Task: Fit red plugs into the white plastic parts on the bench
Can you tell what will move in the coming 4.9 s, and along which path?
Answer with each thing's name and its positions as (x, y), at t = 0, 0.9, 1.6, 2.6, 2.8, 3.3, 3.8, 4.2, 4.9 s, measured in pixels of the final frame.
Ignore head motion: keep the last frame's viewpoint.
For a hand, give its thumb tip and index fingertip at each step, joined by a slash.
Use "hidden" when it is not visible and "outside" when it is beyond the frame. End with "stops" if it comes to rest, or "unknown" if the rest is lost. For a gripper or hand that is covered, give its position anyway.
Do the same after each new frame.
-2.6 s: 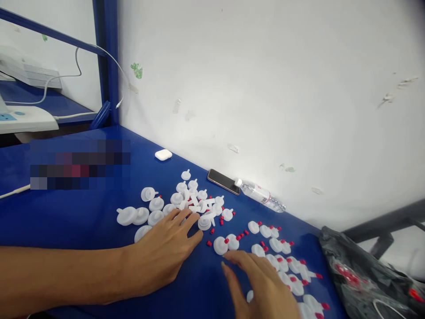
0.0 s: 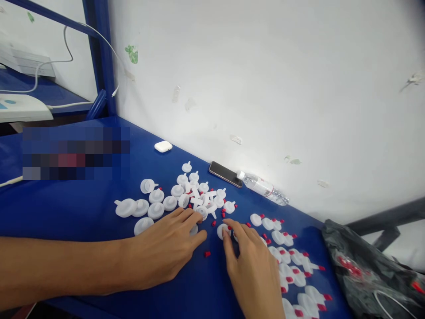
white plastic part with spout: (193, 229) (198, 240) (201, 247) stops
left hand: (189, 241)/(199, 241) (207, 261)/(204, 267) (210, 255)/(213, 250) (202, 252)/(210, 253) (202, 251)/(209, 255) (204, 253)/(206, 264) (203, 252)/(208, 262) (202, 253)/(208, 261) (200, 253)/(213, 258)
right hand: (229, 228)/(223, 224) (225, 230)/(217, 223) (205, 252)/(200, 257) (210, 247)/(206, 264) (212, 247)/(206, 263) (212, 250)/(204, 264) (211, 249)/(205, 265) (209, 250)/(204, 265) (214, 248)/(207, 264)

